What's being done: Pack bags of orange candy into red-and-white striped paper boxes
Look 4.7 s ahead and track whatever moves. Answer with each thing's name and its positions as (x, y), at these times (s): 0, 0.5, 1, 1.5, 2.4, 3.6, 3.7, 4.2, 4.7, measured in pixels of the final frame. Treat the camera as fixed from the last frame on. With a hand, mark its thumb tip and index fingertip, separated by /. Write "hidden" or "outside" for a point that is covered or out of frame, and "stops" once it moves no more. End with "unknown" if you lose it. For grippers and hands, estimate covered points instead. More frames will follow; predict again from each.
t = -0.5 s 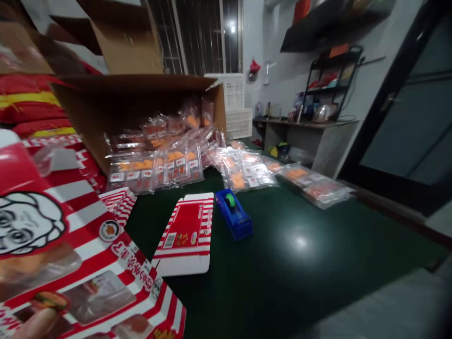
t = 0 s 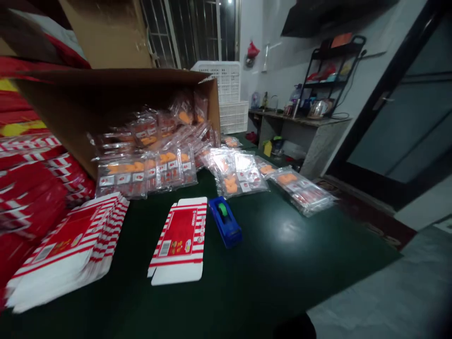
red-and-white striped paper box: hidden hidden (87, 334) outside outside outside outside outside outside

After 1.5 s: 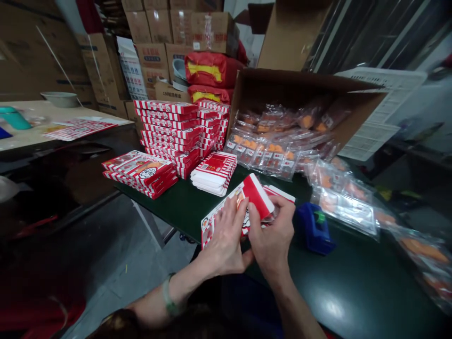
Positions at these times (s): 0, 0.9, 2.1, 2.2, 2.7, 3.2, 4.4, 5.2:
left hand: (254, 246)/(246, 199) (228, 198)/(219, 176) (211, 187)/(215, 185) (214, 189)/(222, 185) (220, 185)/(233, 183) (226, 184)/(227, 174) (230, 189)/(225, 204) (229, 191)/(223, 188)
right hand: (253, 203)/(266, 197) (266, 203)/(271, 190) (255, 205)/(260, 202) (255, 205)/(261, 199) (270, 191)/(268, 185) (251, 187)/(251, 183) (265, 210)/(262, 211) (275, 218)/(268, 215)

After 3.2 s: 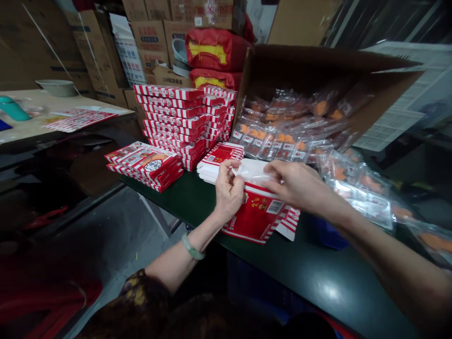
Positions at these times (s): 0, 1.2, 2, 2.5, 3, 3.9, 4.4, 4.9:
red-and-white striped paper box: (256, 209) (258, 217) (260, 216) (263, 217) (272, 218) (275, 225) (270, 226) (272, 225)
left hand: (238, 179)/(240, 167) (245, 185)/(239, 201) (243, 187)/(237, 183) (245, 193)/(247, 196) (256, 188)/(255, 182) (267, 195)/(263, 196) (264, 200)/(265, 199) (264, 196)/(259, 199)
right hand: (266, 182)/(266, 177) (285, 208)/(280, 209) (295, 217)/(287, 213) (295, 220)/(308, 211) (311, 212)/(314, 205) (307, 216)/(302, 213) (298, 224)/(303, 214) (298, 221)/(302, 214)

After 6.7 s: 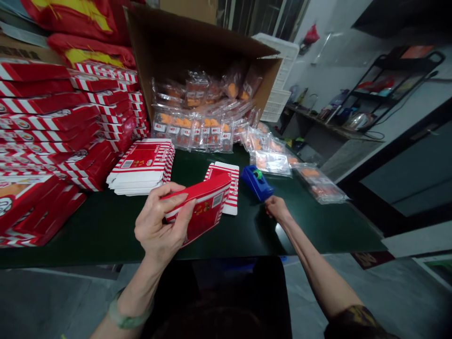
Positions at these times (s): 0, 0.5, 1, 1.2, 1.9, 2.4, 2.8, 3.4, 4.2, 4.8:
red-and-white striped paper box: (200, 209) (209, 201) (214, 206) (223, 207) (173, 216) outside outside stops
red-and-white striped paper box: (225, 185) (225, 185) (225, 185) (225, 185) (225, 185) (225, 185) (209, 186) (214, 190) (209, 213) (233, 193)
left hand: (191, 203)/(187, 198) (204, 209)/(202, 207) (215, 220)/(214, 219) (221, 226)/(226, 225) (176, 234)/(165, 240) outside (129, 214)/(134, 205) (218, 229)/(217, 215) (209, 208)/(212, 190) (215, 183)/(215, 177)

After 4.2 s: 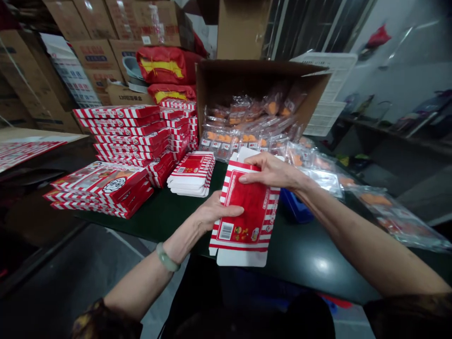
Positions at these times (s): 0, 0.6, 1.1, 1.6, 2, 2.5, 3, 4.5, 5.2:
red-and-white striped paper box: (246, 209) (260, 196) (261, 214) (258, 207) (247, 215) (243, 209) (243, 212) (242, 221) (243, 218)
left hand: (243, 211)/(247, 197) (250, 191)/(250, 186) (259, 191)/(256, 189) (248, 211)/(245, 195) (240, 211)/(224, 175) (222, 184)/(233, 189) (226, 187)/(228, 188) (231, 194)/(231, 197) (230, 200)/(225, 197)
right hand: (239, 181)/(243, 181) (278, 173)/(297, 147) (275, 185)/(276, 183) (274, 205)/(298, 182) (269, 211)/(274, 194) (270, 208)/(267, 201) (279, 198)/(275, 198) (246, 203)/(238, 213) (281, 214)/(276, 194)

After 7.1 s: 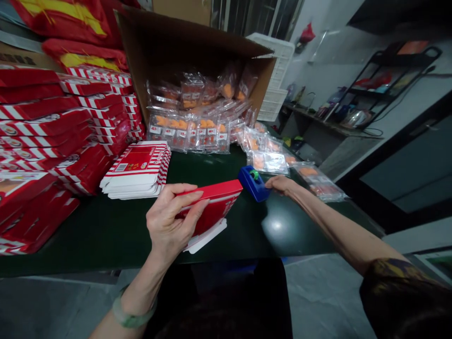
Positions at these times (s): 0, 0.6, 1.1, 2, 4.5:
red-and-white striped paper box: (210, 211) (211, 210) (211, 213) (228, 218) (228, 206)
clear bag of orange candy: (318, 181) (318, 181) (318, 181) (318, 181) (313, 214)
left hand: (204, 201)/(203, 196) (201, 199)/(201, 194) (205, 202)/(204, 198) (226, 229)/(232, 229) (221, 203)/(221, 201)
right hand: (263, 180)/(263, 182) (262, 192)/(261, 194) (257, 196)/(257, 200) unknown

